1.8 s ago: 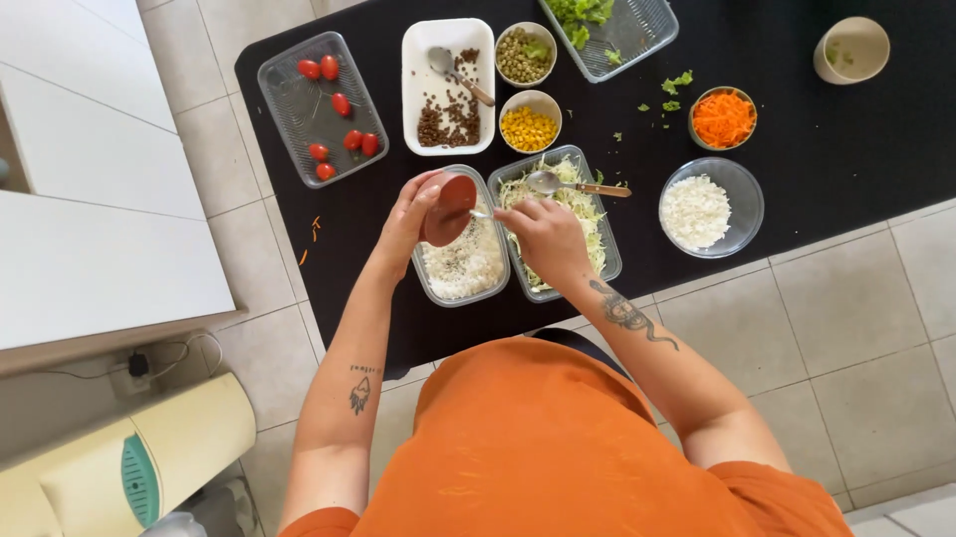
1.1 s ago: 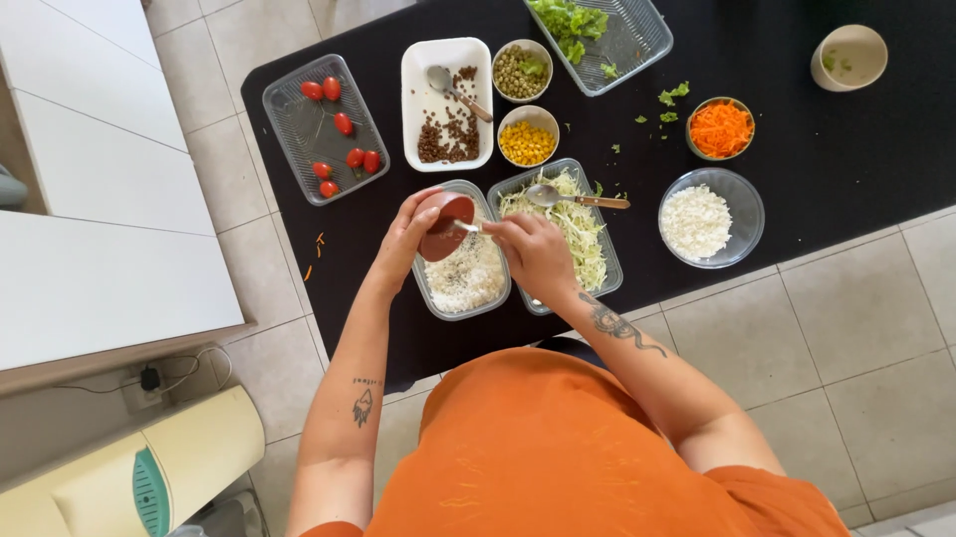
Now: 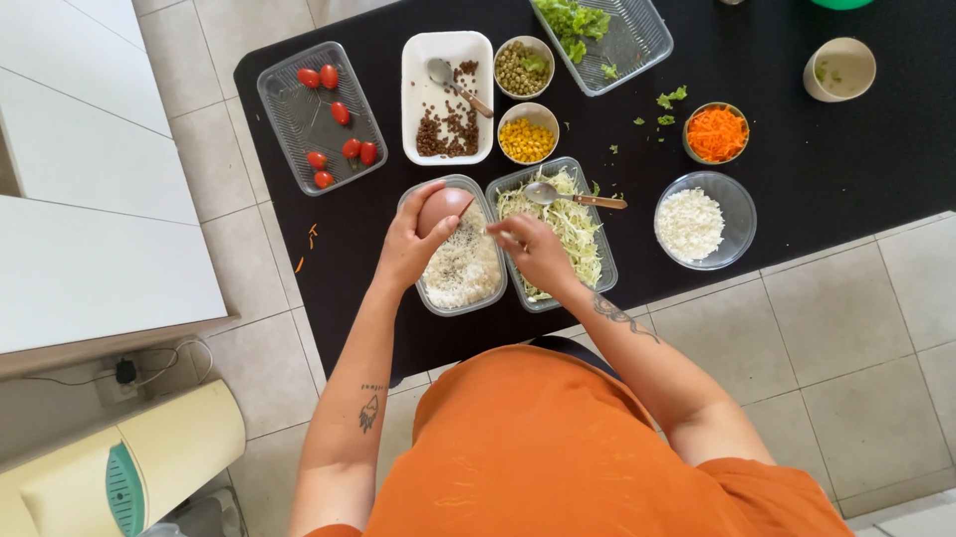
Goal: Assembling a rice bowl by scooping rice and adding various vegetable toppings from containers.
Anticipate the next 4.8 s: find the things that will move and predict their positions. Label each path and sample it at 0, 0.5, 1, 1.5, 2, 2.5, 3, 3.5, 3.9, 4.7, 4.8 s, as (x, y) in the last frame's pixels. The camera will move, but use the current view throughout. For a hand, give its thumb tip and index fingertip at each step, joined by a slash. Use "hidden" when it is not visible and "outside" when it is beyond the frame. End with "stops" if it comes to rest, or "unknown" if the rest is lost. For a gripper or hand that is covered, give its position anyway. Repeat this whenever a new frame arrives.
small terracotta bowl: (444, 212) (395, 249) (375, 278) (373, 280) (394, 263) (413, 242) (400, 245) (393, 264) (427, 256) (773, 197) (826, 155)
spoon with cream handle: (481, 230) (482, 272) (475, 232) (460, 227) (486, 222) (466, 253) (495, 244) (503, 253) (478, 267) stops
left hand: (461, 219)/(444, 180) (397, 238)/(383, 215) (367, 266)/(360, 247) (355, 268)/(356, 252) (365, 250)/(376, 239) (421, 231)/(402, 209) (382, 228)/(378, 217) (362, 247)/(380, 242) (391, 233)/(414, 236) (694, 201)/(681, 193) (701, 204)/(676, 199)
right hand: (499, 237)/(491, 228) (507, 262)/(502, 263) (493, 235)/(490, 237) (485, 235)/(476, 232) (525, 243)/(505, 231) (498, 258)/(482, 252) (534, 261)/(518, 248) (535, 267)/(526, 255) (506, 292)/(495, 270) (821, 193)/(809, 169) (870, 161)/(864, 142)

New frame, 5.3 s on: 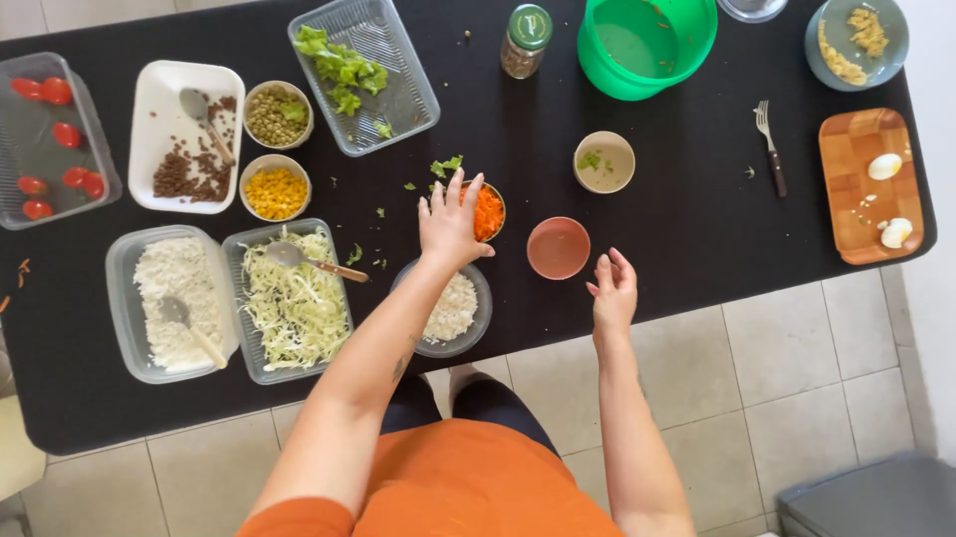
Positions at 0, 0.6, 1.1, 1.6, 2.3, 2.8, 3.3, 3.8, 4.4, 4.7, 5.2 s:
small olive green bowl: (476, 212) (486, 264) (472, 316) (476, 304) (485, 288) (503, 277) (523, 281) (552, 290) (551, 294) (549, 293) (541, 289)
shredded carrots: (482, 212) (490, 267) (469, 321) (471, 310) (436, 314) (411, 321) (434, 299) (445, 293) (441, 289) (435, 285) (441, 291)
clear round bowl: (447, 310) (447, 310) (447, 310) (447, 310) (436, 315) (408, 323) (426, 301) stops
left hand: (488, 256)/(477, 179) (490, 321)/(487, 208) (464, 394)/(443, 282) (390, 404)/(343, 348) (403, 346)/(413, 358) (379, 349)/(388, 367) (426, 317)/(430, 304) (421, 278)/(429, 267) (455, 286)/(455, 270) (450, 313)/(449, 296) (428, 296)/(428, 278)
right hand: (602, 258)/(610, 252) (535, 274)/(509, 251) (506, 323)/(472, 302) (482, 332)/(476, 280) (479, 329)/(494, 269) (515, 308)/(524, 261) (547, 306)/(544, 266) (578, 319)/(575, 278) (579, 323)/(576, 283) (577, 323)/(573, 284) (570, 318)/(564, 279)

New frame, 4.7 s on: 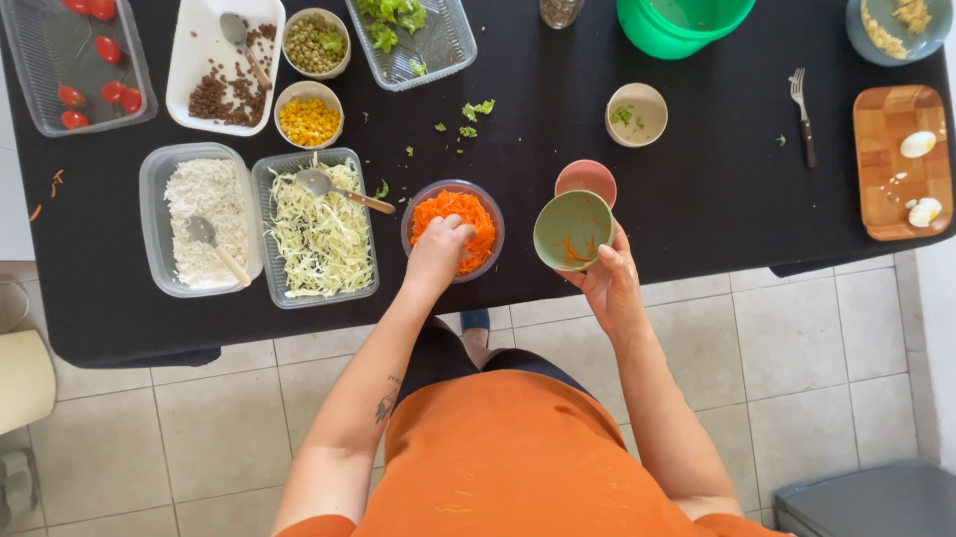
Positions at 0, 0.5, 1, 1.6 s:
small olive green bowl: (574, 230) (565, 226) (571, 225) (522, 225)
left hand: (469, 256)/(470, 238) (450, 235)/(451, 215) (420, 244)/(426, 225) (506, 256)/(504, 224)
right hand: (603, 248)/(600, 214) (596, 242)/(592, 208) (601, 241)/(597, 207) (547, 240)/(545, 192)

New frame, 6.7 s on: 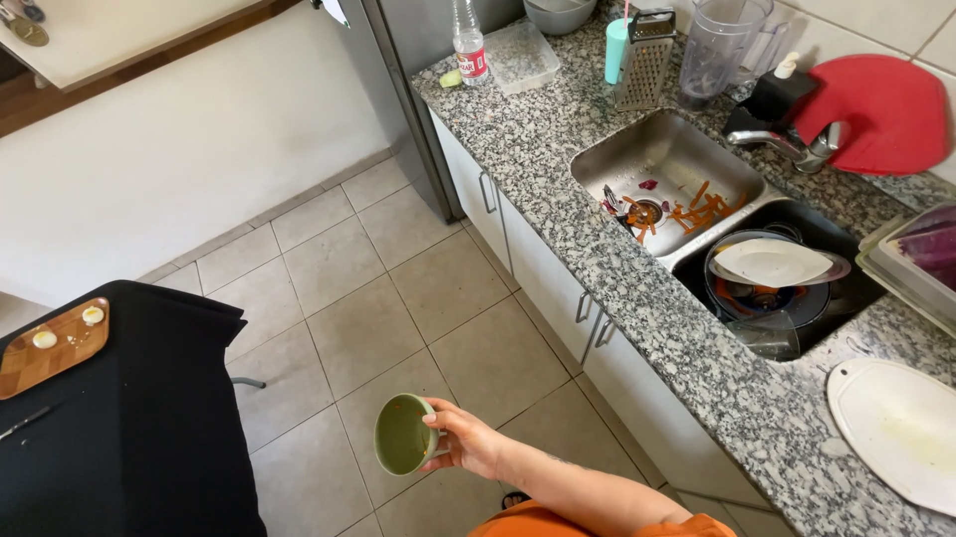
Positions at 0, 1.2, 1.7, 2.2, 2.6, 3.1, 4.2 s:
small olive green bowl: (405, 434) (404, 438) (393, 444) (335, 470) outside outside outside
right hand: (426, 419)/(411, 406) (421, 422)/(407, 410) (408, 426)/(395, 415) (343, 456)/(338, 441) outside outside outside

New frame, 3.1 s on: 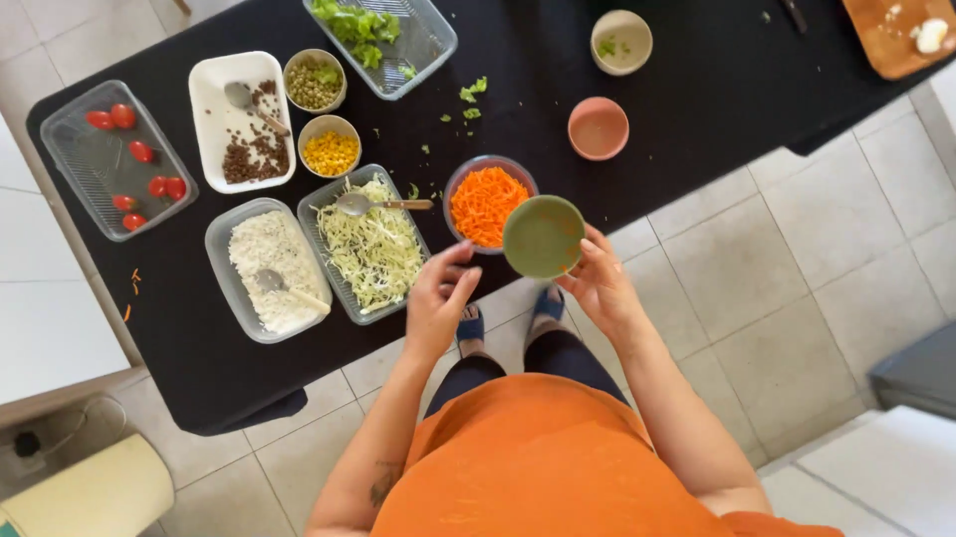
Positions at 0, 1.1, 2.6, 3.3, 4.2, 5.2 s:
small olive green bowl: (544, 237) (458, 188) (430, 237) (476, 186) (517, 130) (517, 130)
left hand: (477, 276)/(472, 254) (501, 165)/(462, 132) (418, 210)/(402, 197) (429, 165)/(443, 156) (453, 367)/(438, 378) (497, 234)/(496, 230)
right hand: (586, 246)/(577, 227) (521, 221)/(496, 211) (509, 217)/(498, 209) (503, 165)/(499, 143) (524, 200)/(490, 191) (635, 117)/(647, 119)

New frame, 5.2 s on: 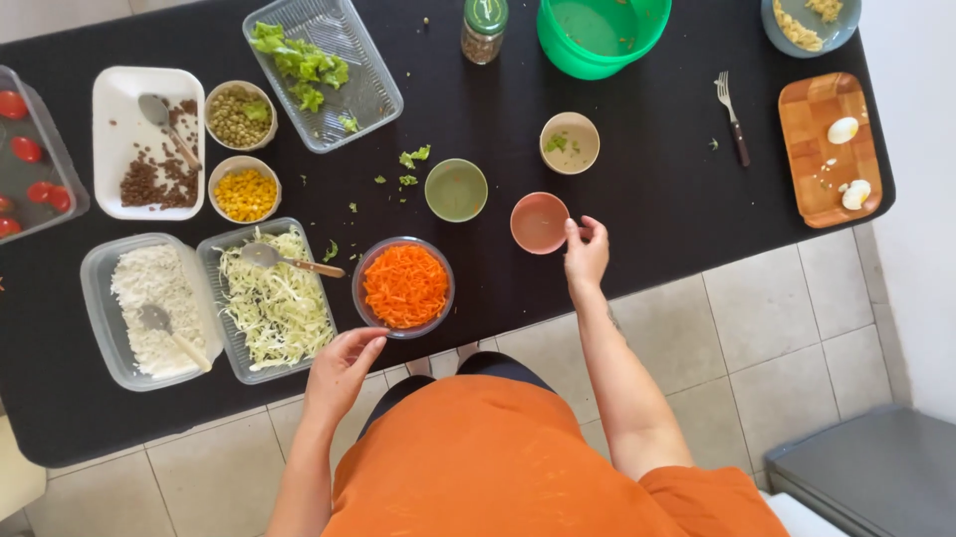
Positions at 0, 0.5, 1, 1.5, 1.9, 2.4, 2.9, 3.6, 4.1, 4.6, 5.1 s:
small terracotta bowl: (539, 222) (539, 222) (539, 222) (541, 226) (619, 408) outside outside outside outside outside outside
left hand: (385, 340)/(387, 331) (376, 352)/(381, 346) (372, 354)/(378, 349) (339, 391)/(345, 382) (473, 386)/(482, 379) outside outside outside outside outside outside
right hand: (569, 219)/(582, 220) (576, 201)/(581, 203) (533, 188)/(534, 186) (557, 236)/(562, 223) (625, 439)/(640, 417) outside outside outside outside outside outside

